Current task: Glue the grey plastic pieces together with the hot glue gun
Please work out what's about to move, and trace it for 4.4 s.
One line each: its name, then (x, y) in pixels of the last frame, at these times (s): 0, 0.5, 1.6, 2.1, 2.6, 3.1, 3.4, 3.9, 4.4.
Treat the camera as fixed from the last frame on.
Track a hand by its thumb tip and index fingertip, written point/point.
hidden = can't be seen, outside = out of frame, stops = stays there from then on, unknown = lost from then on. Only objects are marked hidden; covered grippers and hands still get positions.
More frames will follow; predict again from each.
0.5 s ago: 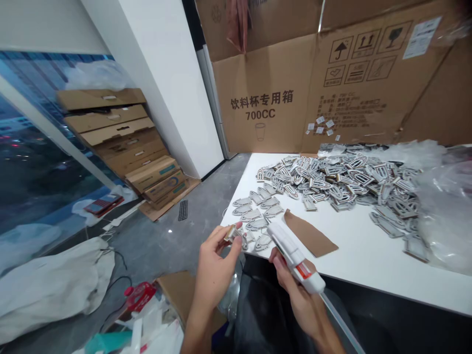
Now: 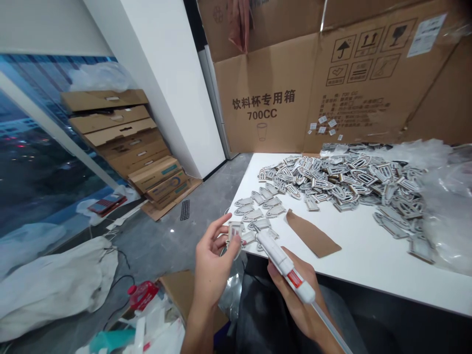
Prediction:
white hot glue gun: (284, 265) (277, 270) (278, 266) (277, 265) (276, 265) (330, 252) (366, 258) hidden hidden
grey pointed plastic piece: (235, 234) (233, 237) (235, 237) (236, 236) (236, 236) (229, 234) (221, 217) (237, 186) (250, 177)
left hand: (241, 232)/(232, 218) (240, 231)/(236, 226) (243, 231)/(237, 226) (242, 232)/(238, 226) (243, 231)/(238, 225) (236, 230)/(230, 222) (223, 220)/(224, 212) (241, 182)/(238, 179) (258, 177)/(254, 175)
right hand: (268, 264)/(272, 275) (264, 271)/(270, 282) (261, 273)/(270, 282) (262, 270)/(266, 279) (262, 267)/(265, 278) (309, 247)/(306, 249) (327, 244)/(334, 243) unknown

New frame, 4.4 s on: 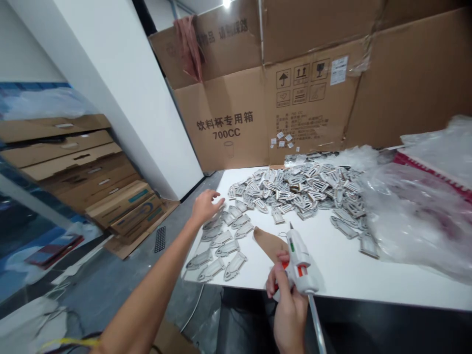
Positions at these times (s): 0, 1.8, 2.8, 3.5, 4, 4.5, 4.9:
white hot glue gun: hidden hidden (243, 309) (243, 309) (242, 310) (271, 303) (294, 297)
grey pointed plastic piece: (218, 201) (205, 218) stops
grey pointed plastic piece: (344, 227) (186, 266) (192, 270) (193, 269) (193, 269) (180, 276) (190, 273)
left hand: (225, 199)/(222, 198) (186, 265)/(178, 271) (190, 271)/(186, 270) (193, 271)/(190, 271) (193, 271)/(189, 271) (182, 271)/(179, 266) (190, 272)/(178, 265)

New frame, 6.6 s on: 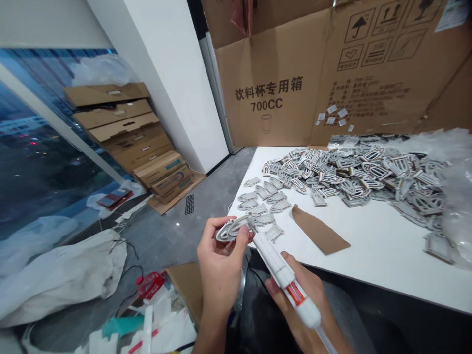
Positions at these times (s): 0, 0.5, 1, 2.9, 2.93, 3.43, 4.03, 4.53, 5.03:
white hot glue gun: (283, 275) (284, 273) (284, 271) (324, 258) (332, 259) (410, 267) (374, 255) (402, 265) (442, 289)
grey pointed plastic piece: (234, 229) (236, 230) (237, 230) (238, 231) (238, 231) (218, 214) (272, 178) (301, 189) (304, 201)
left hand: (247, 225)/(237, 223) (248, 225)/(237, 224) (249, 225)/(238, 224) (252, 225)/(238, 222) (252, 225)/(238, 222) (224, 215)/(216, 208) (274, 183)/(273, 176) (303, 195)/(305, 188) (425, 245)/(440, 245)
right hand: (269, 273)/(274, 285) (267, 270)/(268, 276) (269, 271)/(271, 287) (300, 257)/(293, 254) (306, 255)/(298, 253) (359, 248)/(364, 248) (340, 248)/(340, 245) (365, 253)/(364, 250) unknown

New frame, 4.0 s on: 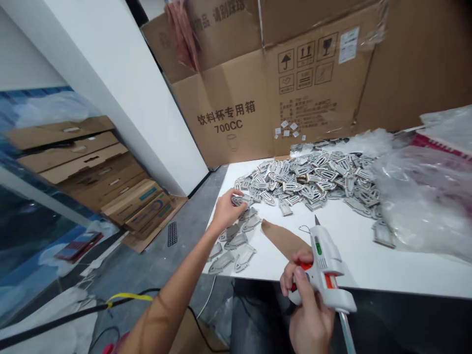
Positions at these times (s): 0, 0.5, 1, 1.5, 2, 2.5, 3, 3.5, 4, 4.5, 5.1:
white hot glue gun: (327, 267) (349, 273) (377, 291) (415, 315) (354, 283) (272, 288) (258, 308) stops
grey pointed plastic piece: (242, 200) (271, 205) (276, 217) stops
grey pointed plastic piece: (383, 234) (383, 234) (386, 234) (350, 236) (232, 221) (213, 257) (205, 263) stops
left hand: (244, 204)/(243, 197) (273, 211)/(274, 203) (376, 241)/(387, 238) (354, 247)/(356, 228) (243, 219)/(241, 220) (221, 258)/(223, 263) (213, 260)/(216, 263) stops
right hand: (299, 267)/(300, 262) (318, 267)/(319, 263) unknown

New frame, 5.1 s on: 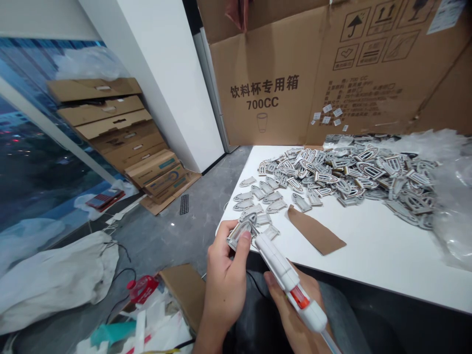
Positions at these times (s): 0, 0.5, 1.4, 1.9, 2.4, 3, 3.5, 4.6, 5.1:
white hot glue gun: (288, 277) (390, 281) (332, 271) (302, 283) (291, 285) (290, 282) (289, 279) (287, 276) (337, 246)
grey pointed plastic piece: (242, 229) (240, 232) (246, 238) (242, 235) (237, 238) (237, 238) (237, 236) (236, 236) (229, 229)
left hand: (248, 229)/(251, 232) (245, 229)/(241, 233) (251, 231)/(251, 230) (252, 233)/(252, 227) (248, 232)/(245, 227) (248, 231)/(245, 227) (248, 231)/(246, 225) (247, 229)/(244, 224) (234, 226)/(232, 219)
right hand: (266, 271)/(267, 289) (358, 261)/(342, 270) (307, 270)/(297, 273) (282, 281)/(283, 293) (275, 287)/(280, 293) (274, 281)/(271, 273) (273, 273)/(274, 285) (277, 271)/(279, 278) (321, 246)/(312, 241)

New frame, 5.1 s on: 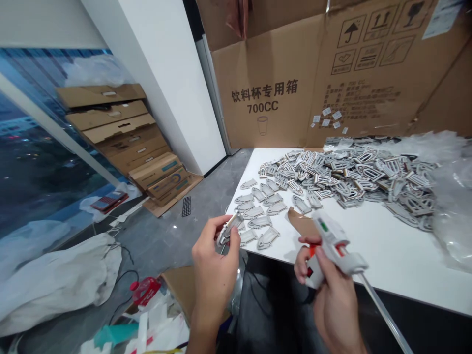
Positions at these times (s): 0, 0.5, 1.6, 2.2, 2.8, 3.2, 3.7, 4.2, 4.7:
white hot glue gun: (333, 247) (328, 237) (328, 236) (326, 238) (327, 235) (327, 232) (338, 226) (330, 229) (335, 232)
grey pointed plastic piece: (229, 230) (232, 175) (249, 176) stops
left hand: (234, 227)/(233, 221) (237, 170)/(232, 168) (251, 176)/(249, 172) (250, 174)/(248, 171) (250, 178)/(248, 176) (283, 226)/(285, 225) (321, 246)/(323, 233) (309, 239)/(312, 230) (312, 241)/(323, 228)
right hand: (318, 246)/(310, 242) (309, 237)/(305, 232) (303, 233)/(306, 230) (301, 237)/(305, 231) (305, 234)/(307, 228) (314, 234)/(321, 223) (324, 230)/(320, 213) (399, 258)/(377, 252) (359, 213)/(343, 202)

